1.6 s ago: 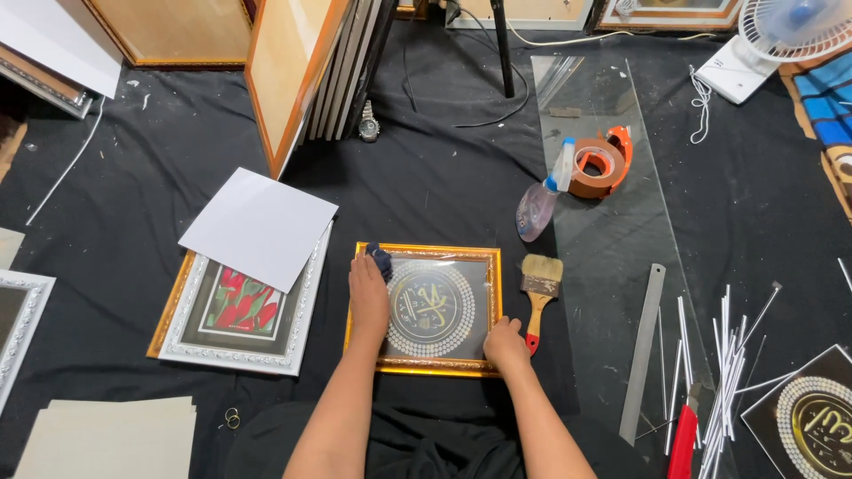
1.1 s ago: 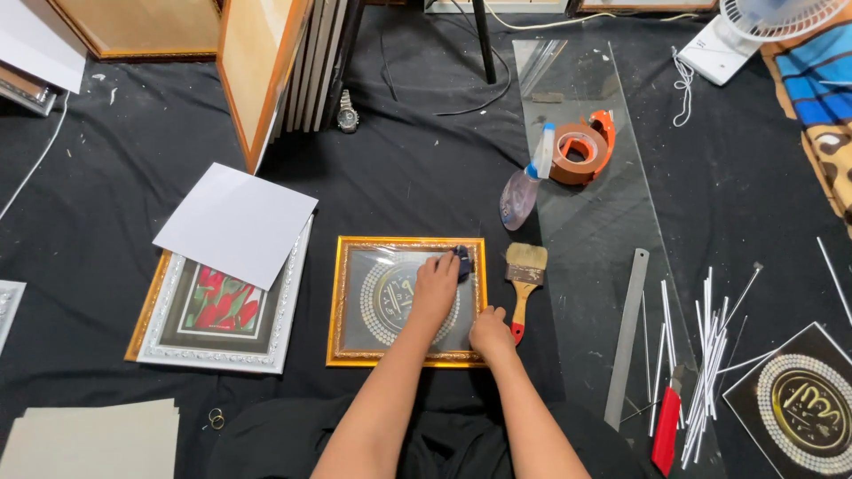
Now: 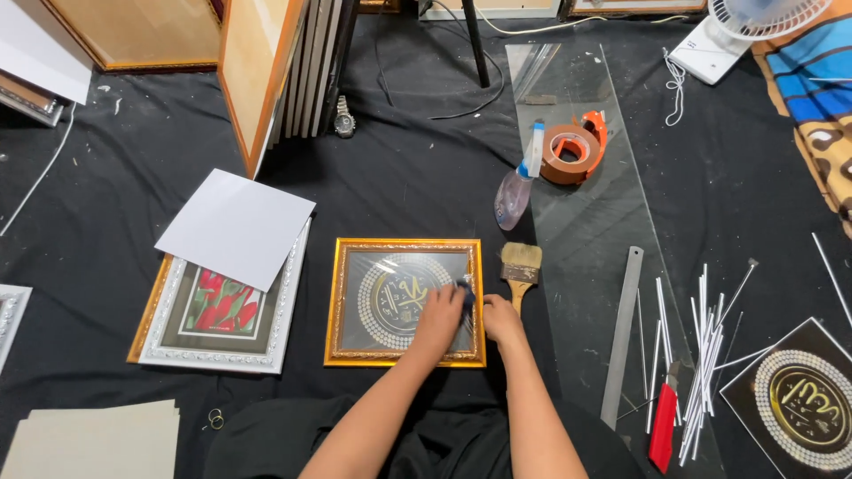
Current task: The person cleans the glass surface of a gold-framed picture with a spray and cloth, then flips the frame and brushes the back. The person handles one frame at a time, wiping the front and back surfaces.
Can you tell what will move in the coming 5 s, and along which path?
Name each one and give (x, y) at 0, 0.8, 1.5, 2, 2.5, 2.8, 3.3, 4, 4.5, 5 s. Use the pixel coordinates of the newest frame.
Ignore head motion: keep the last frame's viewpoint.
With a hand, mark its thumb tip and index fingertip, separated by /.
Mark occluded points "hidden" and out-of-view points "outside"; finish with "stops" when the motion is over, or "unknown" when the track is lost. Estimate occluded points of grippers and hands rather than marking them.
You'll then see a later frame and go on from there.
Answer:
dark blue wiping cloth: (463, 294) (452, 255) (413, 264) (409, 309) (391, 335) (380, 268) (365, 327) (353, 303) (404, 241) (353, 251)
left hand: (458, 309)/(461, 293) (442, 264)/(446, 249) (401, 269)/(406, 251) (395, 317)/(410, 305) (375, 342)/(388, 334) (366, 274)/(372, 263) (348, 337)/(359, 324) (335, 313)/(350, 308) (406, 243)/(411, 239) (344, 254)/(350, 244)
right hand: (488, 304)/(485, 298) (482, 301)/(480, 291) (464, 318)/(472, 294) (462, 313)/(471, 295) stops

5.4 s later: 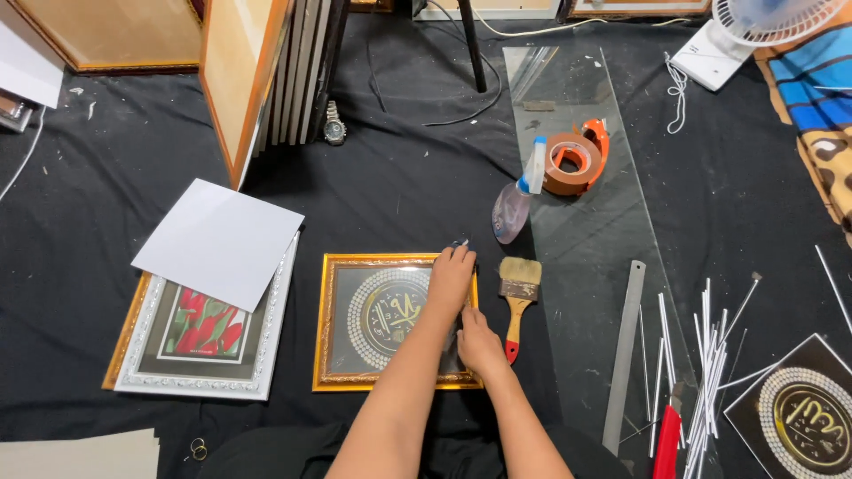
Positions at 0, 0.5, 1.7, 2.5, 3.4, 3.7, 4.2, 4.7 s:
dark blue wiping cloth: (461, 247) (403, 257) (329, 328) (300, 362) (300, 378) (306, 376) (405, 376) (452, 376)
left hand: (469, 263)/(473, 257) (403, 260)/(411, 254) (317, 336)/(318, 321) (311, 373)/(317, 363) (318, 379)/(321, 375) (327, 374)/(329, 373) (416, 387)/(418, 389) (458, 396)/(460, 396)

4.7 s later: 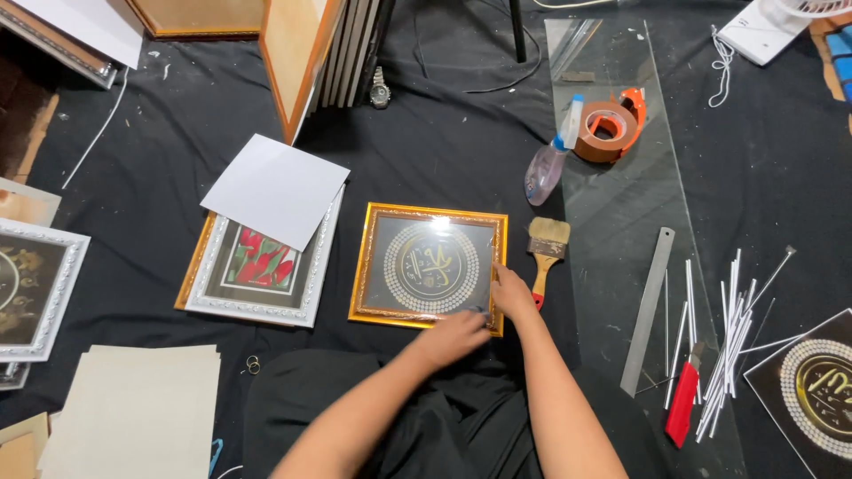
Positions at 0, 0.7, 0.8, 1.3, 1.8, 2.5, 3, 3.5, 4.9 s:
dark blue wiping cloth: (478, 317) (393, 300) (434, 307) (499, 317) (491, 300) (497, 223) (493, 294) (492, 289) (446, 322)
left hand: (482, 334)/(485, 334) (396, 316)/(401, 317) (437, 325)/(441, 325) (481, 332)/(492, 293) (384, 310)/(352, 255) (382, 326)/(356, 255) (381, 328)/(356, 256) (384, 328)/(358, 259) (389, 309)/(355, 278)
right hand: (494, 281)/(494, 264) (498, 276)/(496, 262) (497, 275)/(497, 263) (519, 276)/(509, 281) (494, 289)/(506, 280) (499, 217)/(512, 209) (503, 291)/(513, 283) (504, 279)/(514, 276) (460, 323)/(463, 312)

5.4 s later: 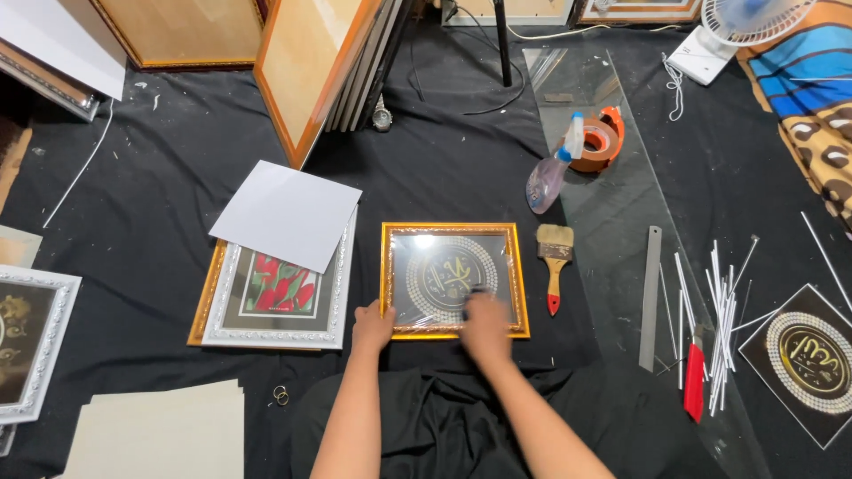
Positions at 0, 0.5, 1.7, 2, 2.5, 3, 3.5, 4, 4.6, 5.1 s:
gold-framed calligraphy picture: (453, 279) (453, 279) (453, 279) (453, 279) (453, 279) (453, 279) (449, 278) (452, 277) (467, 301) (465, 293)
dark blue wiping cloth: (475, 295) (406, 285) (411, 238) (442, 221) (431, 237) (413, 296) (518, 308) (513, 303) (490, 316) (446, 321)
left hand: (393, 309)/(378, 303) (398, 338)/(374, 278) (420, 342)/(379, 278) (419, 339)/(378, 278) (418, 336)/(378, 278) (405, 338)/(374, 280) (397, 338)/(376, 321) (389, 303)/(392, 318) (391, 320)/(393, 322) (386, 313)/(388, 317)
right hand: (468, 322)/(466, 308) (400, 316)/(386, 291) (408, 251)/(402, 238) (439, 234)/(430, 222) (418, 238)/(408, 218) (404, 322)/(385, 302) (518, 314)/(527, 297) (521, 311)/(522, 294) (469, 349)/(464, 330) (416, 362)/(399, 330)

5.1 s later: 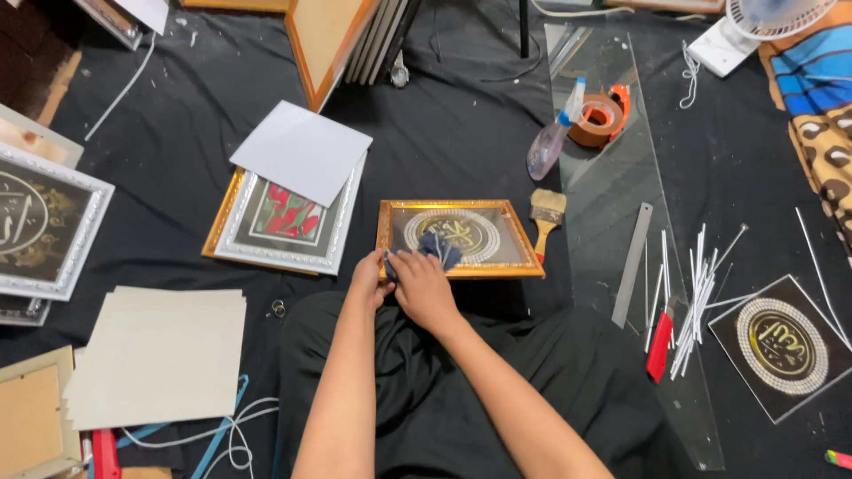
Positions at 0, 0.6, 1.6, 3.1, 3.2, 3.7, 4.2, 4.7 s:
gold-framed calligraphy picture: (454, 238) (456, 235) (444, 229) (434, 223) (443, 224) (452, 233) (456, 235) (468, 244)
dark blue wiping cloth: (431, 253) (453, 246) (494, 248) (514, 245) (501, 250) (543, 242) (479, 240) (554, 266)
left hand: (380, 249)/(382, 256) (383, 245)/(386, 257) (367, 233)/(398, 255) (421, 243)/(411, 244) (422, 244)/(415, 245) (421, 247)/(423, 247) (412, 245)/(419, 247) (414, 251)/(419, 249)
right hand: (400, 286)/(388, 254) (438, 283)/(417, 251) (477, 277)/(468, 252) (516, 253)/(520, 241) (482, 272)/(474, 248) (531, 252)/(530, 233) (473, 276)/(464, 256) (553, 238)/(537, 253)

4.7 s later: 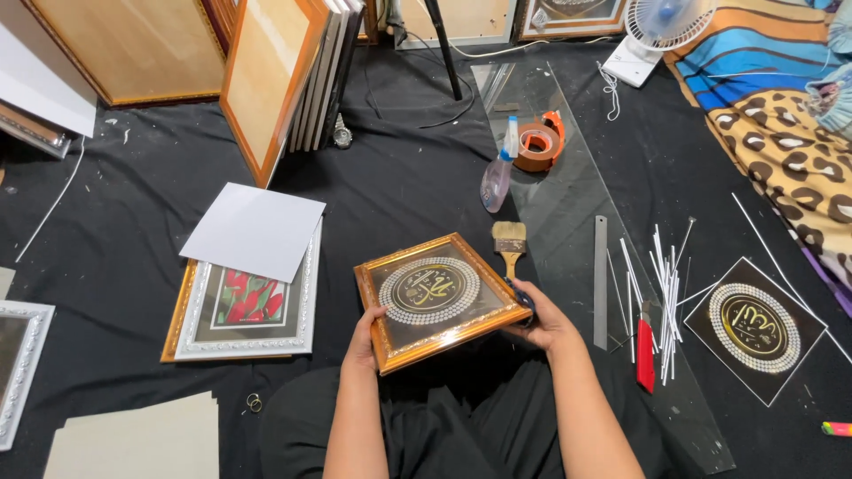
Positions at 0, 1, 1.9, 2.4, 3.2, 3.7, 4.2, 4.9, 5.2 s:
gold-framed calligraphy picture: (435, 297) (415, 278) (426, 289) (428, 290) (423, 291) (430, 285) (425, 270) (418, 278) (419, 280)
dark blue wiping cloth: (523, 302) (440, 340) (490, 284) (506, 273) (526, 263) (517, 284) (470, 314) (494, 286) (448, 303)
left hand: (383, 313)/(389, 308) (391, 310)/(372, 296) (377, 314)/(384, 314) (374, 315)/(380, 317) (372, 311)/(378, 314) (328, 303)/(369, 291) (404, 312)/(427, 306) (380, 302)/(399, 301) (376, 305)/(393, 303)
right hand: (516, 276)/(504, 291) (419, 325)/(434, 323) (452, 287)/(453, 285) (481, 272)/(484, 271) (529, 246)/(530, 253) (502, 273)/(492, 270) (464, 293)/(477, 292) (507, 262)/(504, 252) (408, 321)/(401, 309)

